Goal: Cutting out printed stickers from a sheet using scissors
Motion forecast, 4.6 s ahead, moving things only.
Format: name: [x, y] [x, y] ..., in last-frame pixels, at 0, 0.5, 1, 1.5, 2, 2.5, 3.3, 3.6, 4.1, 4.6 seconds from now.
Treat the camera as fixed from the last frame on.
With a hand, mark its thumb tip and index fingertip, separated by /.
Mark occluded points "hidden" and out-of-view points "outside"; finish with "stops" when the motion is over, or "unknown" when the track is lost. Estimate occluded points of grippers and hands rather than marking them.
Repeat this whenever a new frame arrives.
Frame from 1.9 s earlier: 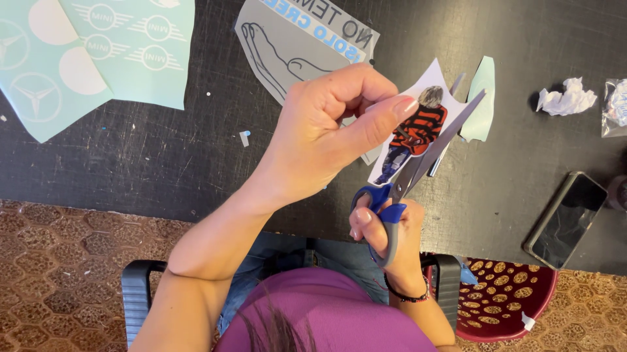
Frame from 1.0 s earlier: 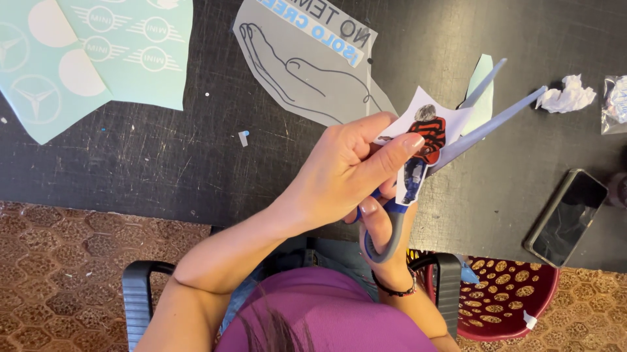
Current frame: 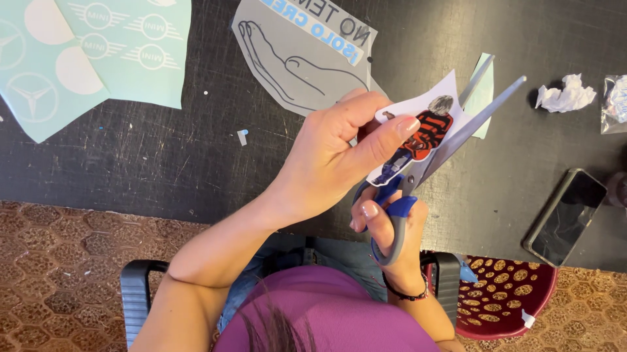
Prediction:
blue and grey scissors: [409, 181] [405, 184] [404, 182] [395, 187] [410, 177] [413, 178] [416, 186] [422, 188] [420, 191] [432, 190]
printed guitarist sticker: [419, 136] [416, 137] [414, 137] [404, 131] [405, 150] [405, 150] [411, 158] [414, 165] [413, 170] [430, 166]
left hand: [407, 126]/[385, 149] [404, 124]/[385, 149] [401, 125]/[383, 150] [391, 111]/[366, 138] [401, 133]/[408, 147] [403, 125]/[381, 148] [412, 133]/[383, 156] [409, 144]/[400, 166] [410, 150]/[405, 177] [411, 167]/[392, 179]
right hand: [363, 201]/[362, 231] [358, 203]/[361, 235] [357, 199]/[360, 232] [355, 204]/[364, 225] [369, 210]/[358, 205] [371, 210]/[370, 214] [370, 211]/[371, 226] [375, 219]/[364, 213] [372, 213]/[365, 208] [380, 203]/[381, 199]

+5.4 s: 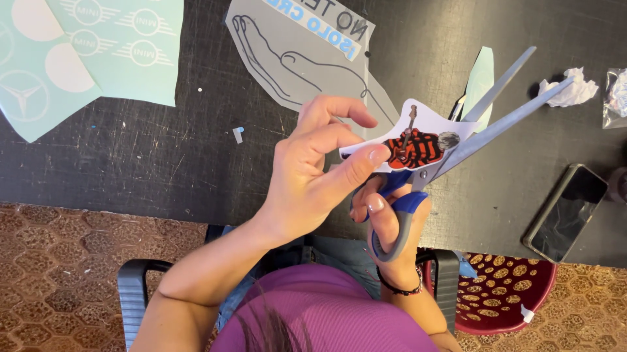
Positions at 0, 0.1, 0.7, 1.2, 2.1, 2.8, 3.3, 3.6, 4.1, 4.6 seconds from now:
blue and grey scissors: [423, 176] [423, 176] [414, 178] [404, 179] [407, 178] [413, 172] [413, 175] [414, 174] [410, 177] [405, 180]
printed guitarist sticker: [409, 148] [408, 145] [398, 127] [387, 116] [394, 108] [394, 122] [399, 117] [404, 110] [419, 96] [426, 90]
left hand: [379, 154]/[370, 166] [376, 149]/[369, 158] [364, 114]/[343, 133] [363, 84]/[324, 113] [407, 134]/[414, 144] [412, 144]/[382, 185] [413, 148]/[392, 179] [412, 146]/[420, 156] [409, 132]/[399, 160] [408, 123]/[368, 149]
right hand: [373, 197]/[371, 210] [372, 196]/[372, 210] [362, 197]/[366, 228] [357, 204]/[365, 234] [362, 214]/[354, 201] [361, 191]/[381, 213] [363, 196]/[362, 216] [361, 194]/[363, 218] [362, 197]/[364, 221] [357, 201]/[362, 228]

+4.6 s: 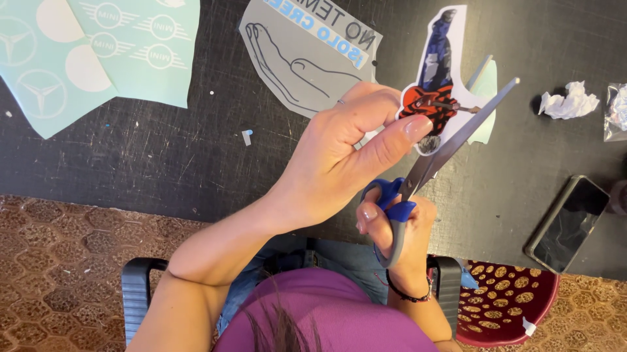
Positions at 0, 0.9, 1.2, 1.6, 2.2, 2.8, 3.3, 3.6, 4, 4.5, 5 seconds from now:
blue and grey scissors: [409, 185] [403, 191] [400, 191] [406, 185] [416, 188] [419, 187] [423, 192] [428, 192] [416, 190] [406, 190] [421, 189]
printed guitarist sticker: [433, 97] [448, 102] [442, 102] [437, 120] [441, 126] [443, 126] [441, 137] [438, 147] [427, 142] [411, 149] [418, 168]
left hand: [416, 127]/[376, 151] [419, 124]/[404, 147] [415, 124]/[407, 142] [414, 136]/[397, 157] [418, 145]/[400, 169] [424, 146]/[410, 171] [427, 156]/[427, 188] [429, 168]/[425, 205] [409, 158]/[399, 196] [419, 125]/[398, 164] [419, 149]/[411, 179]
right hand: [362, 204]/[367, 231] [358, 210]/[373, 241] [356, 210]/[366, 237] [367, 224]/[356, 226] [373, 218]/[372, 199] [371, 207]/[364, 226] [371, 205]/[375, 225] [371, 206]/[371, 227] [369, 204]/[369, 232] [362, 207]/[382, 232] [374, 223]/[366, 218]

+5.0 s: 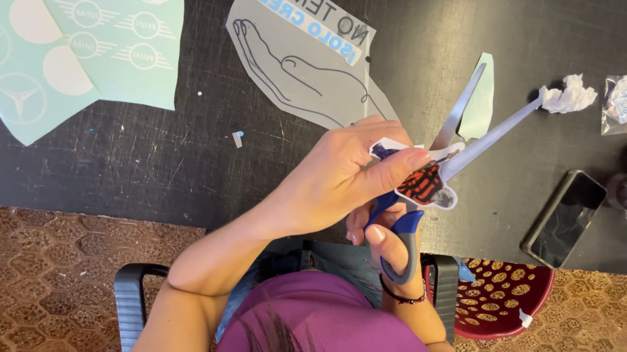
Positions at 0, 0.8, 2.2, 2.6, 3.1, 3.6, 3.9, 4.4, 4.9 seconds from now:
blue and grey scissors: [419, 194] [423, 203] [414, 197] [413, 197] [414, 198] [464, 158] [453, 155] [404, 167] [405, 172]
printed guitarist sticker: [416, 176] [425, 199] [404, 193] [403, 195] [408, 197] [380, 178] [365, 141] [375, 143] [379, 148]
left hand: [417, 158]/[409, 186] [414, 187]/[404, 217] [387, 180]/[386, 207] [384, 182]/[403, 189] [387, 184]/[406, 191] [370, 169]/[376, 178] [386, 149]/[391, 156] [388, 144]/[382, 167] [392, 153]/[369, 179]
right hand: [371, 230]/[362, 223] [362, 226]/[357, 229] [357, 236]/[348, 233] [361, 228]/[364, 204] [373, 206]/[370, 208] [444, 198]/[392, 194] [379, 164]/[382, 185] [353, 197]/[350, 209] [355, 202]/[349, 205]

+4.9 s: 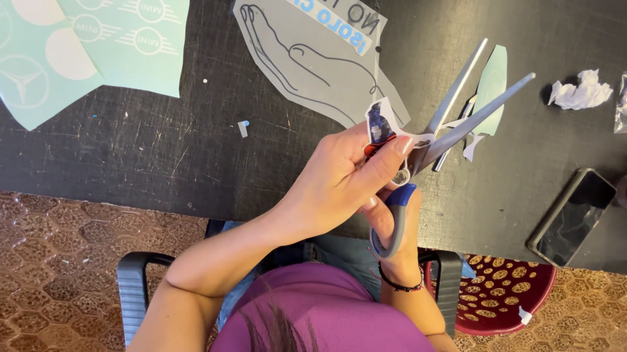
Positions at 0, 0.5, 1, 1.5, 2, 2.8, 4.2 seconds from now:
blue and grey scissors: [413, 166] [413, 166] [420, 172] [420, 174] [412, 177] [396, 186] [406, 191]
printed guitarist sticker: [389, 141] [388, 141] [397, 148] [406, 125] [421, 104] [446, 115] [448, 121]
left hand: [403, 146]/[378, 172] [402, 149]/[382, 175] [417, 180]/[410, 175] [397, 150]/[375, 175] [396, 123]/[393, 139] [438, 91]/[404, 120] [418, 118]/[413, 142]
right hand: [362, 195]/[355, 199] [357, 195]/[355, 207] [365, 195]/[361, 203] [369, 197]/[366, 208] [362, 199]/[369, 219] [349, 211]/[360, 229] [354, 213]/[356, 234]

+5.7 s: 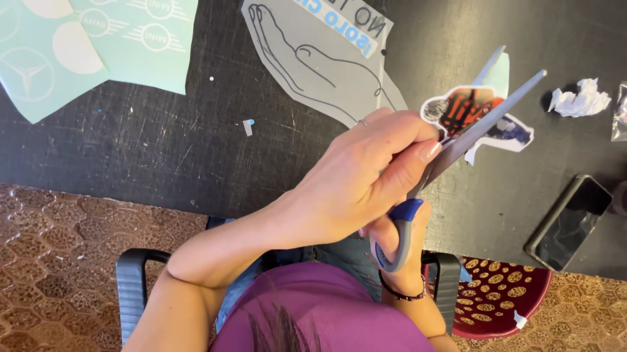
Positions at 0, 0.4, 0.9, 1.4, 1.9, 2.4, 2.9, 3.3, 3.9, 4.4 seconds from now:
printed guitarist sticker: [473, 115] [465, 124] [459, 127] [453, 130] [455, 127] [454, 128] [459, 128] [458, 124] [460, 124] [461, 129]
left hand: [426, 148]/[416, 166] [421, 146]/[399, 168] [421, 149]/[398, 171] [431, 108]/[409, 129] [413, 129]/[398, 149] [414, 136]/[395, 159] [433, 130]/[410, 144] [430, 130]/[396, 157] [429, 125]/[404, 154] [444, 130]/[421, 151]
right hand: [365, 218]/[367, 233] [366, 218]/[362, 228] [362, 215]/[369, 232] [360, 219]/[364, 232] [378, 235]/[358, 229] [369, 219]/[366, 228] [368, 212]/[367, 229] [371, 206]/[367, 209] [370, 206]/[379, 231] [372, 211]/[378, 233]

